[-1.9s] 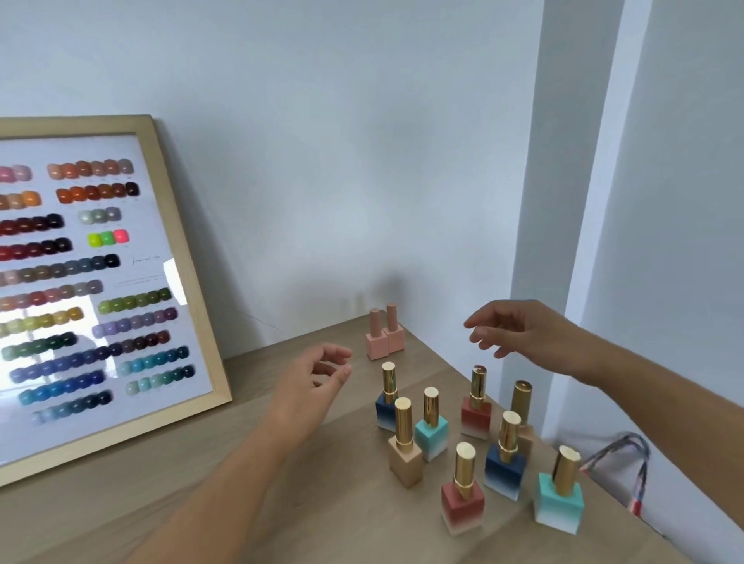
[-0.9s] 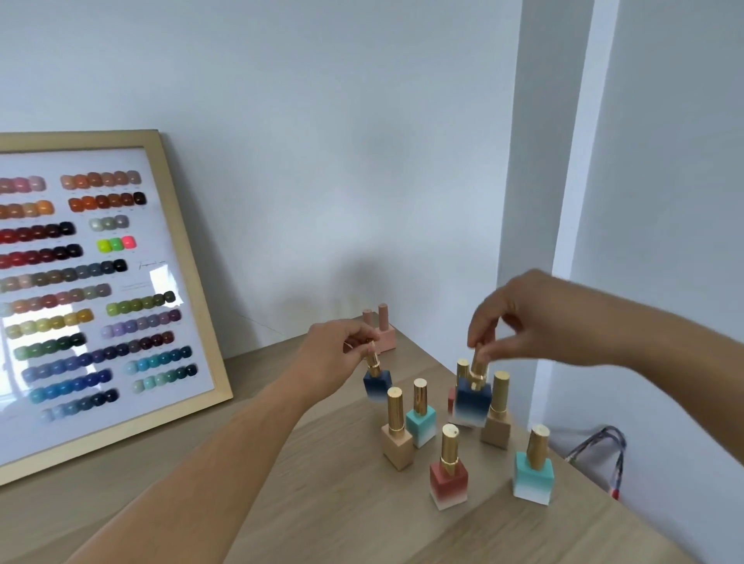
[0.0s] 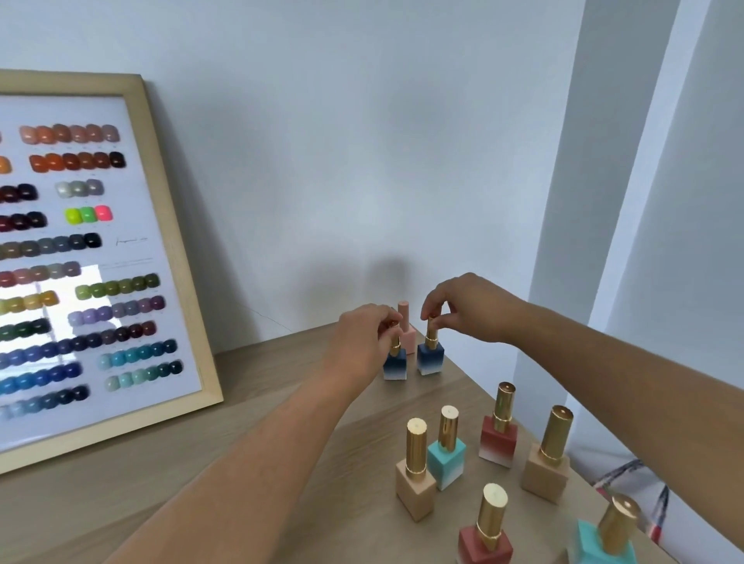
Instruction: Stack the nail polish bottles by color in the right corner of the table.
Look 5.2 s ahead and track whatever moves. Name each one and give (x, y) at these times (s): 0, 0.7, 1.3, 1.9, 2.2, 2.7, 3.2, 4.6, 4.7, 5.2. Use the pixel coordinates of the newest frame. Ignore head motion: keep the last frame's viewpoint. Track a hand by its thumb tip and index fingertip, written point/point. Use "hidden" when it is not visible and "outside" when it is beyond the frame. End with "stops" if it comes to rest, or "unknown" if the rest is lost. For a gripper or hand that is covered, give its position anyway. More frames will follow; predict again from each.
dark blue nail polish bottle: (395, 359) (401, 353) (398, 351) (398, 351) (398, 351) (398, 351) (398, 351) (377, 331) (376, 329) (370, 322)
dark blue nail polish bottle: (430, 352) (421, 346) (421, 346) (421, 346) (421, 346) (421, 346) (421, 346) (398, 325) (396, 323) (390, 315)
beige nail polish bottle: (415, 479) (415, 479) (415, 479) (418, 480) (397, 442) (407, 370) (407, 365) (389, 339) (387, 339) (381, 328)
beige nail polish bottle: (548, 464) (548, 464) (548, 464) (544, 463) (574, 419) (477, 342) (440, 356) (410, 338) (408, 336) (401, 327)
pink nail polish bottle: (394, 354) (394, 354) (394, 354) (394, 354) (394, 354) (394, 354) (394, 354) (377, 319) (375, 317) (370, 308)
pink nail polish bottle: (406, 331) (406, 331) (406, 331) (406, 331) (406, 331) (406, 331) (406, 331) (396, 306) (395, 305) (389, 297)
left hand: (395, 325)/(401, 315) (404, 320)/(401, 299) (402, 521)/(419, 461) (422, 508)/(430, 474) (403, 471)/(407, 440) (415, 392)/(407, 371) (415, 385)/(406, 368) (398, 353)/(373, 329) (397, 349)/(371, 328) (390, 340)/(367, 321)
right hand: (428, 322)/(422, 317) (455, 307)/(445, 294) (584, 487)/(572, 464) (540, 491)/(547, 474) (565, 430)/(565, 425) (476, 352)/(470, 343) (444, 363)/(436, 357) (411, 346)/(407, 318) (409, 343)/(405, 315) (403, 334)/(396, 308)

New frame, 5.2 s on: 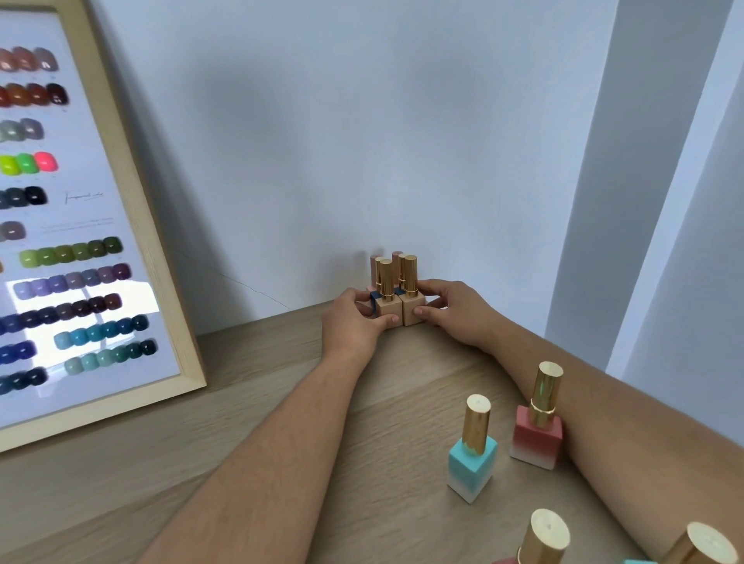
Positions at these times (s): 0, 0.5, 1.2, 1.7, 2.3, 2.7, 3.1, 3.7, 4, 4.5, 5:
turquoise nail polish bottle: (472, 458) (472, 458) (472, 458) (472, 458) (458, 444) (417, 388) (391, 332) (403, 319) (401, 318) (393, 308) (389, 302)
turquoise nail polish bottle: (695, 550) (695, 550) (695, 550) (695, 550) (673, 560) (622, 391) (489, 309) (429, 313) (426, 313) (416, 305) (411, 298)
left hand: (400, 317)/(373, 296) (399, 311)/(372, 295) (389, 329)/(365, 309) (460, 509)/(435, 437) (474, 460)/(459, 446) (430, 392)/(416, 383) (401, 334)/(391, 334) (413, 324)/(401, 313) (410, 324)/(392, 311) (401, 313)/(379, 305) (394, 307)/(375, 301)
right hand: (415, 309)/(407, 281) (411, 303)/(405, 276) (444, 316)/(439, 299) (703, 486)/(646, 479) outside (623, 395)/(611, 382) (488, 313)/(489, 306) (430, 317)/(427, 305) (428, 319)/(430, 299) (420, 309)/(422, 290) (413, 302)/(416, 286)

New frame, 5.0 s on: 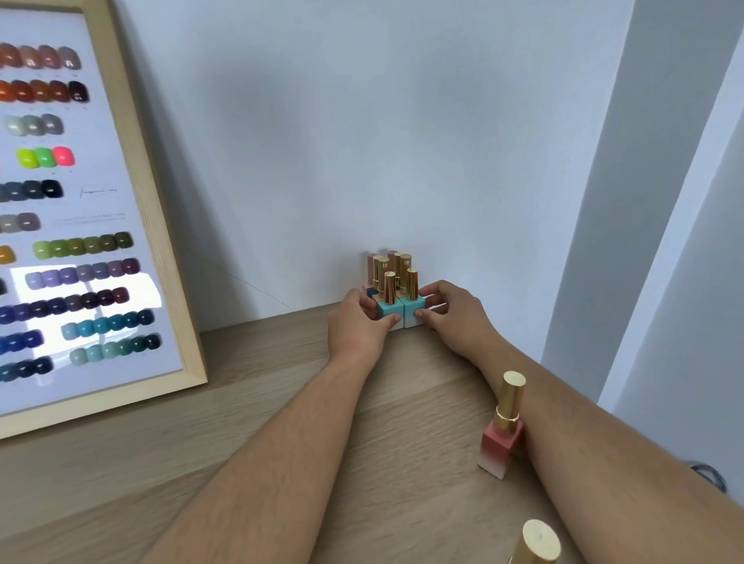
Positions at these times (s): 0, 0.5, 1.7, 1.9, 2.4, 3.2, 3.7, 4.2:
red nail polish bottle: (536, 547) (536, 547) (502, 562) (464, 519) (380, 349) (395, 317) (397, 313) (391, 307)
red nail polish bottle: (502, 436) (502, 436) (504, 429) (513, 420) (435, 337) (422, 312) (420, 308) (413, 303)
left hand: (396, 312)/(377, 305) (396, 321)/(376, 314) outside outside/(486, 545) (398, 369)/(386, 357) (409, 335)/(387, 320) (403, 328)/(385, 317) (398, 322)/(380, 312)
right hand: (415, 308)/(418, 292) (442, 299)/(440, 297) (493, 470)/(488, 434) (504, 444)/(504, 420) (421, 357)/(434, 348) (411, 328)/(426, 317) (417, 320)/(427, 309) (413, 313)/(419, 301)

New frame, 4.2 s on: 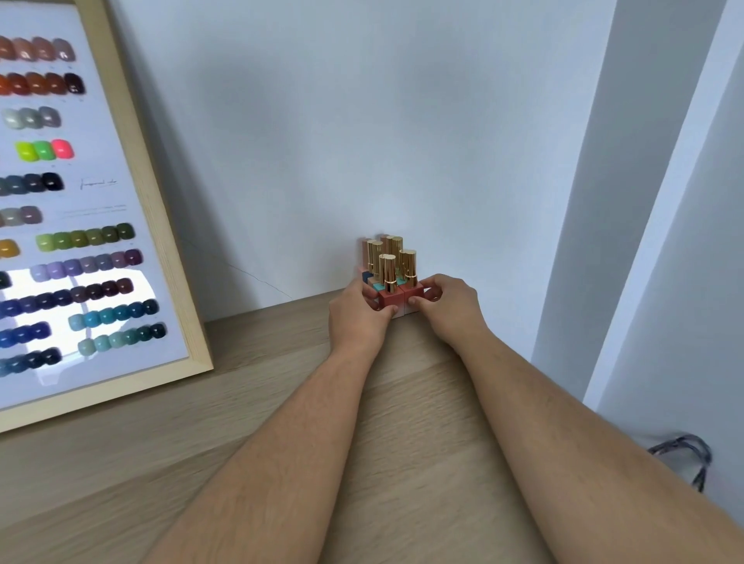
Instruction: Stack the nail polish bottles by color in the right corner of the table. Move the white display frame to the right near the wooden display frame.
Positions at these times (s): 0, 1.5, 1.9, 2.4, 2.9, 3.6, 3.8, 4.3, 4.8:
left hand: (396, 306)/(378, 297) (379, 331)/(359, 322) (157, 454)/(130, 440) unknown
right hand: (411, 297)/(416, 286) (416, 310)/(419, 298) (254, 399)/(251, 373) outside outside outside outside outside outside

